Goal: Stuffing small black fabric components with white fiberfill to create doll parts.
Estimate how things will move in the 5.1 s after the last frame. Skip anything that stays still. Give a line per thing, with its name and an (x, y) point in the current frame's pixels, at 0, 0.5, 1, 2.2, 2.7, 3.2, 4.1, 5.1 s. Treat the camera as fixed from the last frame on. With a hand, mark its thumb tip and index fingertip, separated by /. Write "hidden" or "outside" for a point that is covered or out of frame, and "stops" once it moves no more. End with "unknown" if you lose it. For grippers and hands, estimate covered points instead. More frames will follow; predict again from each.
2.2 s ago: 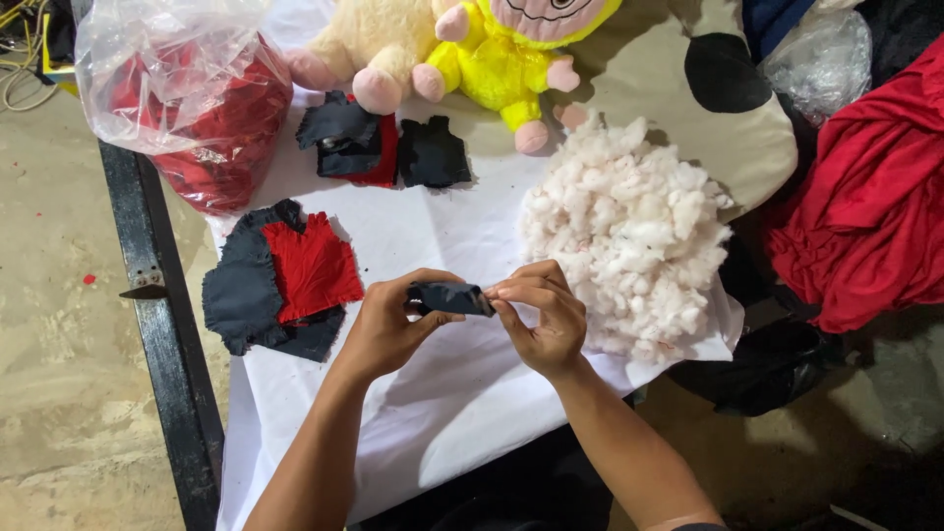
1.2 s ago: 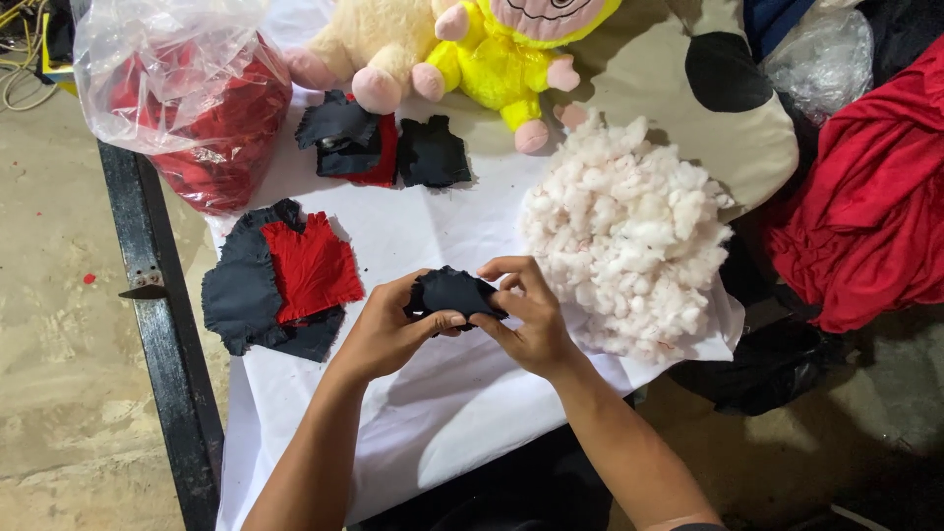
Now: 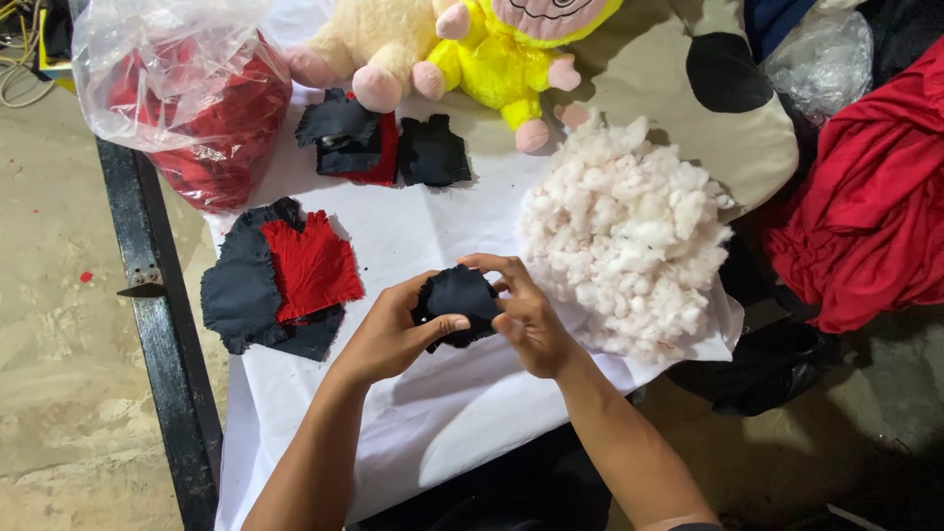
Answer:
small black fabric pouch: (459, 302) (425, 269) (445, 293) (435, 294) (438, 298) (446, 294) (447, 296) (440, 290)
white fiberfill tuft: hidden hidden (496, 296) (470, 290) hidden hidden hidden hidden
left hand: (465, 326)/(464, 298) (436, 291)/(417, 247) (452, 304)/(457, 266) (448, 311)/(459, 272) (451, 315)/(459, 278) (457, 301)/(467, 272) (435, 276)/(452, 275) (428, 269)/(448, 270)
right hand: (494, 319)/(470, 327) (514, 324)/(513, 285) (513, 302)/(507, 295) (461, 301)/(466, 279) (467, 299)/(462, 302) (469, 284)/(470, 284) (446, 315)/(462, 307) (463, 289)/(457, 287)

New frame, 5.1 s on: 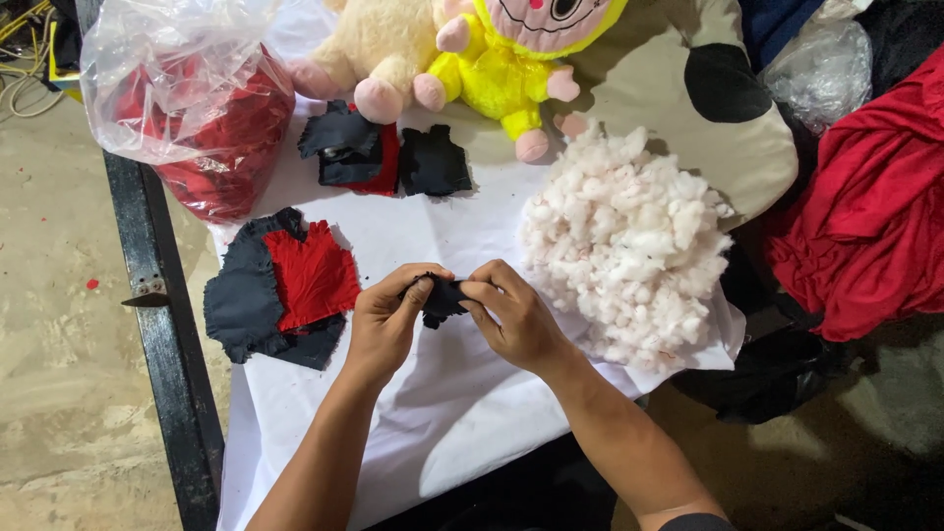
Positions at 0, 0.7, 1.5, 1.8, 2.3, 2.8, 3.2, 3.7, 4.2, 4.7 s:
small black fabric pouch: (441, 298) (439, 305) (454, 316) (447, 304) (453, 316) (457, 309) (458, 313) (465, 313) (452, 314) (445, 300)
white fiberfill tuft: hidden hidden hidden hidden hidden hidden hidden (517, 324) (478, 316) hidden
left hand: (429, 277)/(449, 279) (428, 278)/(444, 279) (433, 291)/(451, 287) (469, 334)/(454, 261) (456, 328)/(465, 297) (455, 326)/(468, 288) (456, 330)/(470, 292) (456, 333)/(476, 291) (461, 336)/(478, 294) (451, 322)/(461, 282)
right hand: (464, 298)/(458, 296) (462, 306)/(463, 310) (454, 331)/(464, 336) (463, 308)/(470, 313) (584, 279)/(587, 258) (607, 290)/(630, 262) (611, 281)/(597, 270) (522, 325)/(518, 314) (480, 319)/(480, 309) (463, 294)/(464, 292)

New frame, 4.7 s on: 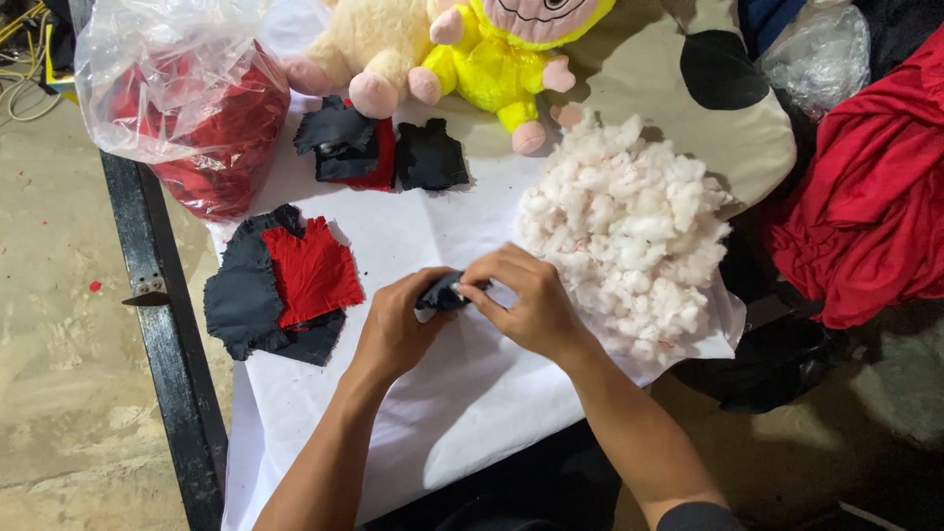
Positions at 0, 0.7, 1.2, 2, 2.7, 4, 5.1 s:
small black fabric pouch: (443, 294) (444, 290) (448, 303) (449, 320) (450, 322) (443, 271) (440, 161)
left hand: (449, 316)/(458, 275) (454, 310)/(450, 271) (431, 273)/(463, 274) (440, 275)/(444, 297) (435, 274)/(448, 296) (448, 294)/(421, 250) (410, 266)/(415, 258)
right hand: (461, 287)/(461, 285) (454, 302)/(454, 276) (469, 288)/(462, 294) (458, 295)/(468, 313) (457, 300)/(461, 311) (478, 262)/(485, 248) (463, 162)/(473, 158)

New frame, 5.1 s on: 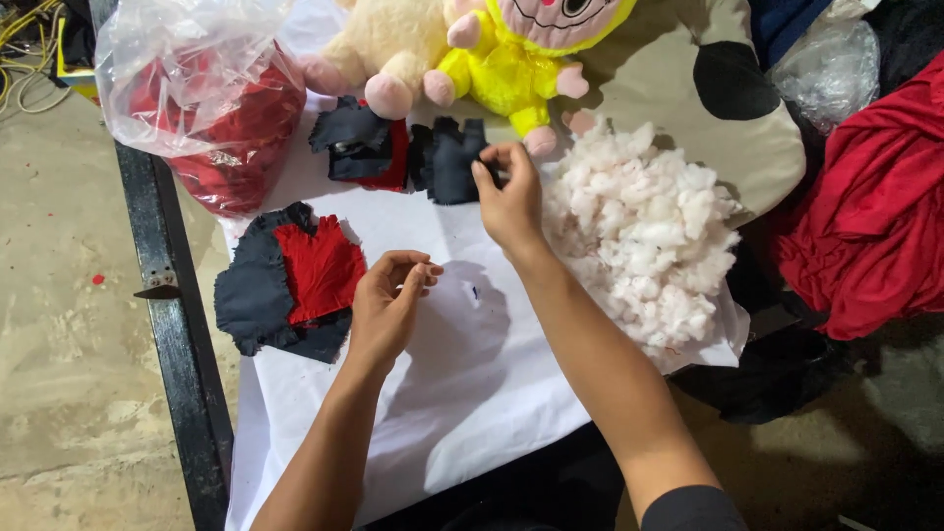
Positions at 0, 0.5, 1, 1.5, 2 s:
small black fabric pouch: (456, 162) (436, 148) (431, 151) (445, 150) (445, 150)
left hand: (423, 266)/(428, 258) (428, 273)/(436, 264) (421, 276)/(432, 261) (353, 285)/(311, 252) (320, 320)/(327, 274)
right hand: (477, 165)/(488, 161) (448, 142)/(448, 124) (454, 168)/(429, 157) (473, 197)/(435, 159) (457, 279)/(435, 263)

